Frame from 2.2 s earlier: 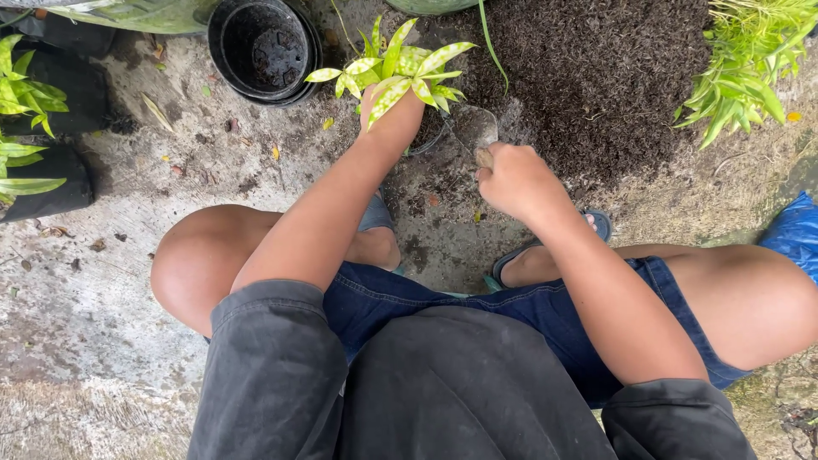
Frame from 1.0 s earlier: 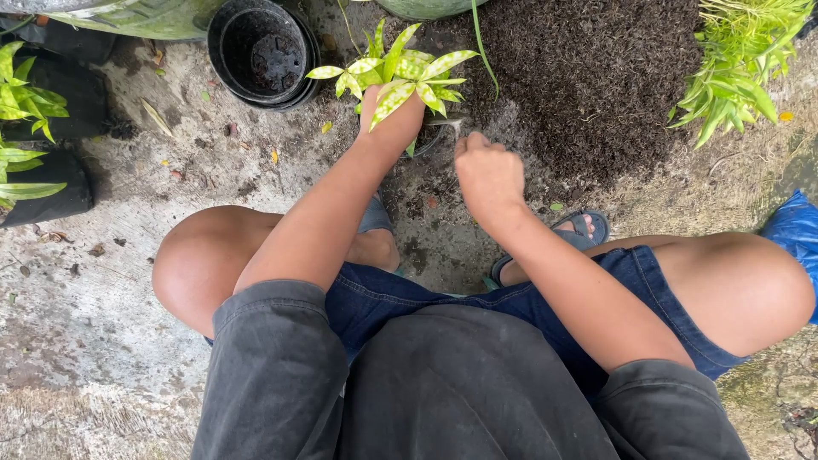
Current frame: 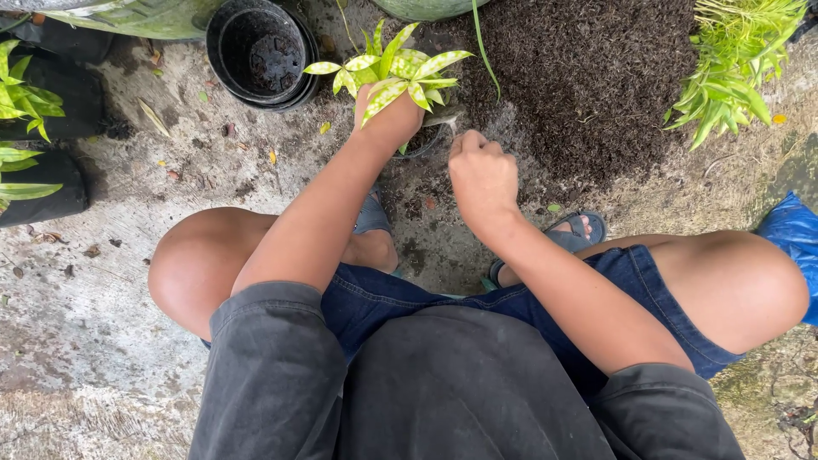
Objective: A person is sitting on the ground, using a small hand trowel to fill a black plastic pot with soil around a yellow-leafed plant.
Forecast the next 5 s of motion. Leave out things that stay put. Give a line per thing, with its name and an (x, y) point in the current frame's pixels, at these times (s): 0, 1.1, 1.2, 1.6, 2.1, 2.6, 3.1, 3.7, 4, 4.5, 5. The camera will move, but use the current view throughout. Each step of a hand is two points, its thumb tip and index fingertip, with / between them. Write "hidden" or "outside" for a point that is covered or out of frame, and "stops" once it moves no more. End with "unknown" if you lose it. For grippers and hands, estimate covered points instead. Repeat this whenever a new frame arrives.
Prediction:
small metal hand trowel: (449, 120) (449, 126) (455, 122) (447, 130) (458, 105) (460, 121) (533, 125) (467, 184) (469, 121) (490, 102) (504, 125)
black plastic pot with soil: (414, 132) (414, 132) (414, 132) (414, 132) (414, 132) (414, 132) (414, 132) (414, 132) (414, 132) (406, 109) (410, 117)
left hand: (415, 101)/(410, 106) (419, 99)/(413, 108) (419, 98)/(413, 107) (417, 102)/(410, 108) (420, 101)/(413, 106) (420, 97)/(415, 102) (429, 115)/(429, 113) (459, 159)/(455, 163) (453, 163)/(447, 170) (409, 160)/(404, 162) (403, 142)/(407, 119)
right hand: (477, 151)/(473, 141) (486, 154)/(483, 144) (491, 153)/(487, 142) (485, 160)/(481, 153) (491, 140)/(488, 124) (496, 149)/(488, 134) (543, 177)/(549, 160) (465, 203)/(467, 207) (470, 150)/(468, 155) (488, 125)/(489, 126) (509, 167)/(514, 157)

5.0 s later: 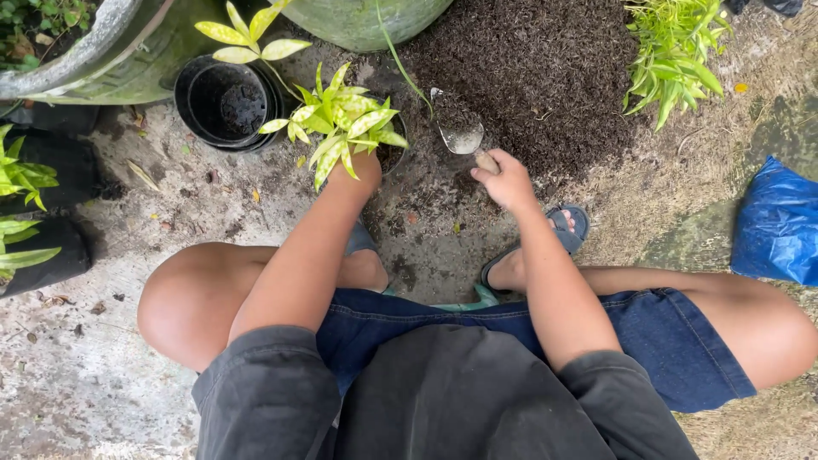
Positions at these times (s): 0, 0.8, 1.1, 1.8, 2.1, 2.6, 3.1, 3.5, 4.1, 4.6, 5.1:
small metal hand trowel: (463, 134) (426, 171) (421, 156) (421, 152) (425, 145) (433, 165) (422, 144) (412, 157) (404, 161) stops
plant with speckled yellow-green leaves: (340, 119) (349, 113) (348, 113) (351, 110) (345, 109) (345, 108) (339, 120) (335, 115) (327, 114) (327, 118) (316, 122)
black plastic pot with soil: (372, 142) (365, 161) stops
left hand: (372, 166)/(374, 144) (361, 143)/(371, 120) (361, 142)/(373, 119) (370, 134)/(362, 126) (365, 135)/(366, 125) (360, 134)/(377, 116) (374, 138)/(372, 143) (379, 122)/(370, 126) (371, 124)/(367, 131) (366, 133)/(362, 141) (381, 125)/(375, 133)
right hand: (474, 172)/(479, 162) (451, 199)/(454, 182) (435, 195)/(440, 178) (433, 195)/(432, 169) (431, 187)/(439, 167) (453, 201)/(462, 186) (436, 183)/(441, 165) (426, 186)/(432, 179) (417, 183)/(422, 183) (411, 183)/(417, 184) (415, 178)/(425, 185)

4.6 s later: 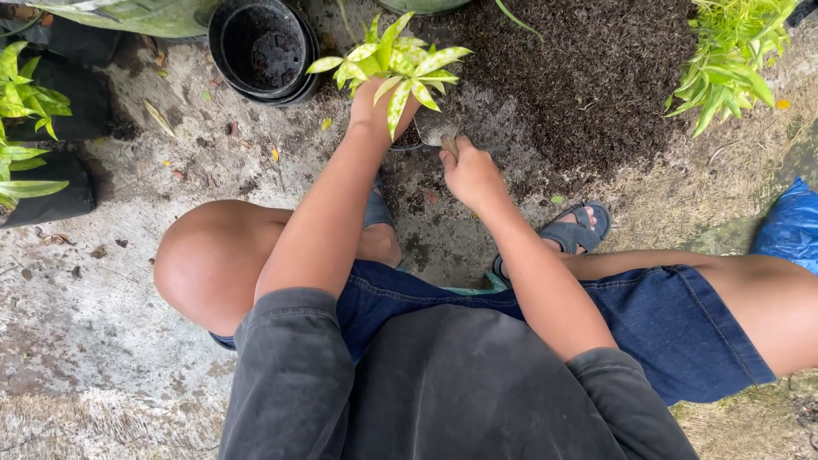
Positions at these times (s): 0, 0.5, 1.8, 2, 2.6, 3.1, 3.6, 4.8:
small metal hand trowel: (438, 130) (442, 128) (494, 133) (503, 136) (525, 170) (530, 145) (515, 143) (430, 151)
plant with speckled yellow-green leaves: (391, 60) (385, 60) (384, 67) (413, 71) (428, 53) (428, 53) (412, 43) (426, 43)
black plastic pot with soil: (403, 123) (403, 123) (395, 104) (405, 116) (409, 109) stops
left hand: (406, 93)/(400, 101) (427, 85)/(416, 94) (399, 127)/(382, 102) (420, 132)/(417, 119) (491, 147)/(496, 146) (446, 153)/(440, 150) (385, 108)/(403, 83) (399, 95)/(407, 93)
right hand: (450, 150)/(454, 153) (457, 145)/(463, 155) (506, 164)/(514, 166) (511, 168)/(518, 170) (515, 199)/(516, 206) (522, 164)/(530, 166) (510, 170)/(511, 169) (456, 169)/(460, 177)

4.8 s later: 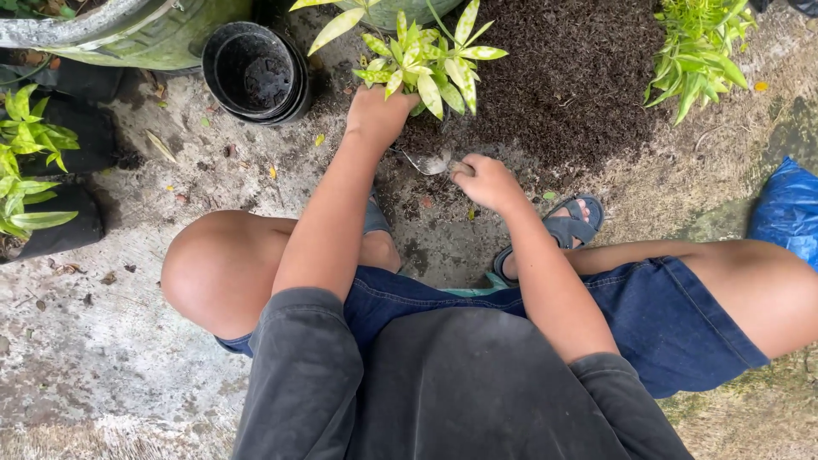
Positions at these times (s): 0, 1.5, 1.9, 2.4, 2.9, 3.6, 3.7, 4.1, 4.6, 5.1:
small metal hand trowel: (432, 161) (420, 141) (418, 148) (422, 144) (423, 135) (432, 131) (424, 137) (428, 140) (437, 133) (454, 133)
left hand: (399, 111)/(406, 109) (400, 106)/(418, 98) (400, 104)/(424, 89) stops
right hand: (457, 176)/(462, 183) (441, 142)/(443, 158) (440, 147)/(447, 166) (436, 148)/(452, 142) (441, 158)/(443, 154) (447, 158)/(449, 148) (446, 161)/(444, 151) (452, 167)/(447, 160) (466, 156)/(450, 147) (481, 153)/(468, 141)

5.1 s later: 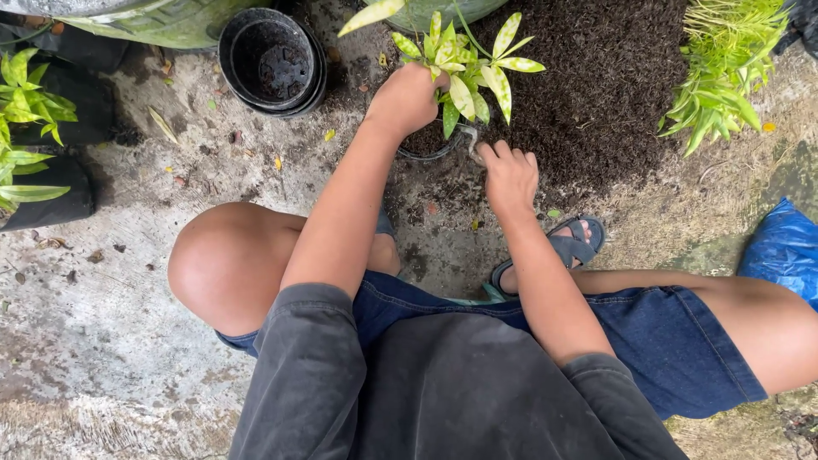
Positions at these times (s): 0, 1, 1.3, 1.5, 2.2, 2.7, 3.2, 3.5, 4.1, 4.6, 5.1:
small metal hand trowel: (470, 138) (476, 148) (490, 144) (487, 147) (495, 163) (495, 128) (505, 141) (510, 155) (465, 169) (420, 166) (418, 162)
plant with speckled yellow-green leaves: (454, 61) (447, 63) (433, 68) (401, 87) (405, 84) (406, 100) (418, 76) (413, 80) (424, 67) stops
left hand: (424, 99)/(442, 88) (417, 102)/(436, 90) (425, 116)/(425, 116) (427, 164)/(419, 161) (458, 171)/(452, 176) (427, 152)/(422, 134) (409, 134)/(417, 107) (406, 125)/(423, 104) (415, 125)/(434, 101) (402, 123)/(440, 101) (408, 118)/(443, 96)
right hand: (496, 160)/(484, 147) (508, 172)/(493, 157) (506, 176)/(496, 162) (502, 185)/(508, 185) (499, 193)/(496, 202) (494, 147)/(494, 156) (508, 171)/(511, 175) (520, 188)/(522, 188) (491, 197)/(493, 189) (437, 183)/(446, 172) (440, 164)/(442, 173)

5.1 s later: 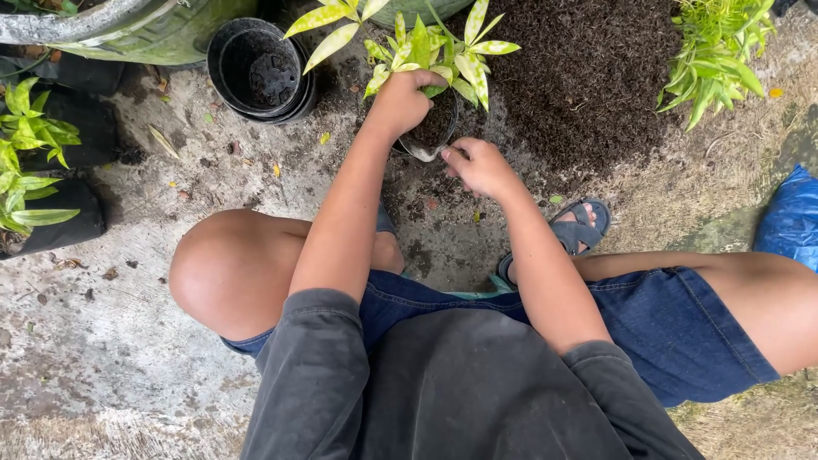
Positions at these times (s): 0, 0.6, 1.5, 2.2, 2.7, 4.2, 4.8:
small metal hand trowel: (424, 151) (428, 145) (442, 128) (464, 135) (440, 132) (426, 138) (427, 138)
left hand: (412, 108)/(445, 83) (412, 111)/(450, 84) (418, 109)/(449, 82) (429, 100)/(447, 84) (441, 91)/(449, 82) stops
right hand: (446, 151)/(449, 160) (448, 145)/(454, 151) (469, 160)/(462, 145) (492, 164)/(481, 154) (452, 159)/(462, 156) (439, 146)/(448, 168) (443, 155)/(451, 168)

